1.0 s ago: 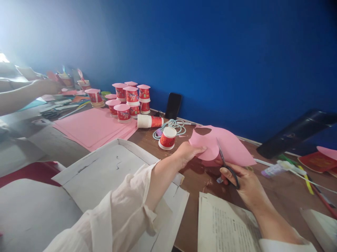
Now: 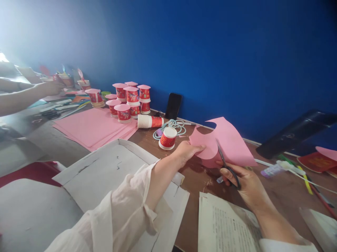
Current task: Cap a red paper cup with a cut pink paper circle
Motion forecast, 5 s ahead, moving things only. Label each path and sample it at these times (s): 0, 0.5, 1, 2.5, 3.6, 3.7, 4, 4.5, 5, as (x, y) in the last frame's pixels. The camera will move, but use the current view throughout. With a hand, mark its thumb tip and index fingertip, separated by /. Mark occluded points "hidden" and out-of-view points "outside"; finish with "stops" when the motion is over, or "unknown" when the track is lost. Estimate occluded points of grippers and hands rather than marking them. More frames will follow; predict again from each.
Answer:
right hand: (220, 169)/(217, 171) (220, 169)/(216, 165) (218, 168)/(214, 164) (220, 168)/(221, 177) (218, 169)/(221, 175) (218, 169)/(221, 176) (218, 169)/(220, 175) (219, 170)/(220, 177) (219, 169)/(216, 171)

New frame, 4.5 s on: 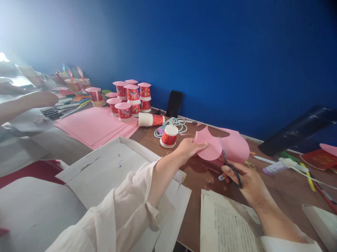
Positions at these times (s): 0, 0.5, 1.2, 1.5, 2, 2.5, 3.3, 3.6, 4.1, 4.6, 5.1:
black-handled scissors: (226, 162) (226, 162) (226, 162) (225, 162) (224, 162) (225, 163) (233, 161) (242, 160) (247, 158) (228, 160) (218, 159)
pink paper circle cutout: (209, 145) (208, 144) (207, 144) (206, 143) (206, 143) (207, 144) (207, 145) (210, 146) (221, 146) (207, 138) (203, 135)
left hand: (213, 143)/(207, 145) (211, 143)/(207, 144) (209, 142)/(206, 143) (208, 142)/(205, 142) (208, 141)/(206, 142) (209, 144)/(206, 144) (210, 144)/(206, 144) (213, 152)/(210, 150) (223, 154)/(217, 154) (219, 148)/(212, 149) (213, 142)/(209, 146)
right hand: (221, 167)/(222, 174) (220, 167)/(218, 168) (220, 167)/(216, 164) (220, 167)/(217, 167) (219, 167)/(215, 162) (219, 168)/(216, 165) (225, 162)/(223, 159) (228, 159)/(227, 150) (232, 157)/(234, 152) (220, 157)/(217, 149) (211, 160)/(209, 153)

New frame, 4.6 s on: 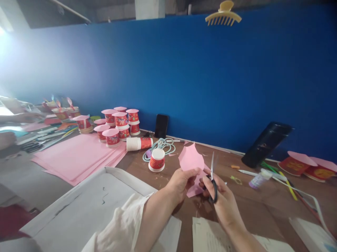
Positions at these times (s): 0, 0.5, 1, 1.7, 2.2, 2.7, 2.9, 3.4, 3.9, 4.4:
black-handled scissors: (212, 180) (204, 179) (199, 181) stops
pink paper circle cutout: (191, 159) (187, 156) (186, 157) stops
left hand: (202, 169)/(198, 170) (196, 163)/(194, 166) (196, 164)/(194, 170) stops
right hand: (204, 178)/(202, 169) (197, 181)/(197, 173) (191, 184)/(190, 178) stops

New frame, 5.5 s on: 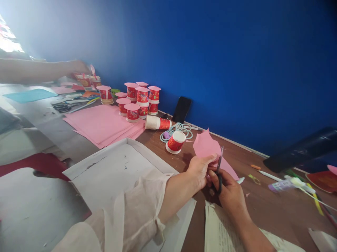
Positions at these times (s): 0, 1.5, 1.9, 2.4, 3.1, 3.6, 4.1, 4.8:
black-handled scissors: (218, 172) (227, 173) (225, 173) (222, 171) stops
pink paper circle cutout: (206, 146) (215, 143) (216, 142) (212, 143) (211, 143) stops
left hand: (216, 154)/(214, 160) (221, 151)/(215, 151) (224, 152)/(220, 152) (222, 152)/(217, 153) (222, 152)/(216, 154) (221, 152)/(216, 156) (219, 153)/(216, 153) (214, 150)/(214, 151)
right hand: (209, 171)/(208, 170) (220, 173)/(215, 169) (218, 174)/(212, 169) (215, 172)/(210, 169) (214, 172)/(210, 168) (213, 171)/(210, 170) stops

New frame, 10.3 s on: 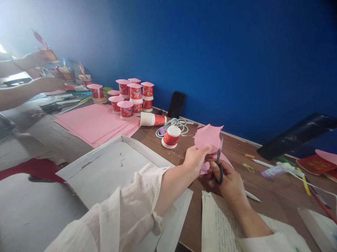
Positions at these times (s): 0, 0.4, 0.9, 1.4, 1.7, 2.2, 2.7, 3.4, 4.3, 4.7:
left hand: (212, 146)/(211, 148) (211, 146)/(211, 148) (211, 147)/(211, 148) (210, 146)/(211, 147) (211, 146)/(212, 147) (211, 147)/(212, 147) (213, 145)/(212, 147) (212, 145)/(210, 146) (216, 145)/(210, 145) (220, 149)/(213, 148)
right hand: (210, 161)/(207, 162) (210, 161)/(207, 163) (210, 161)/(207, 164) (210, 161)/(207, 165) (211, 161)/(208, 164) (210, 161)/(208, 164) (212, 161)/(209, 163) (212, 161)/(210, 163) (216, 164)/(209, 162) (217, 163)/(210, 162)

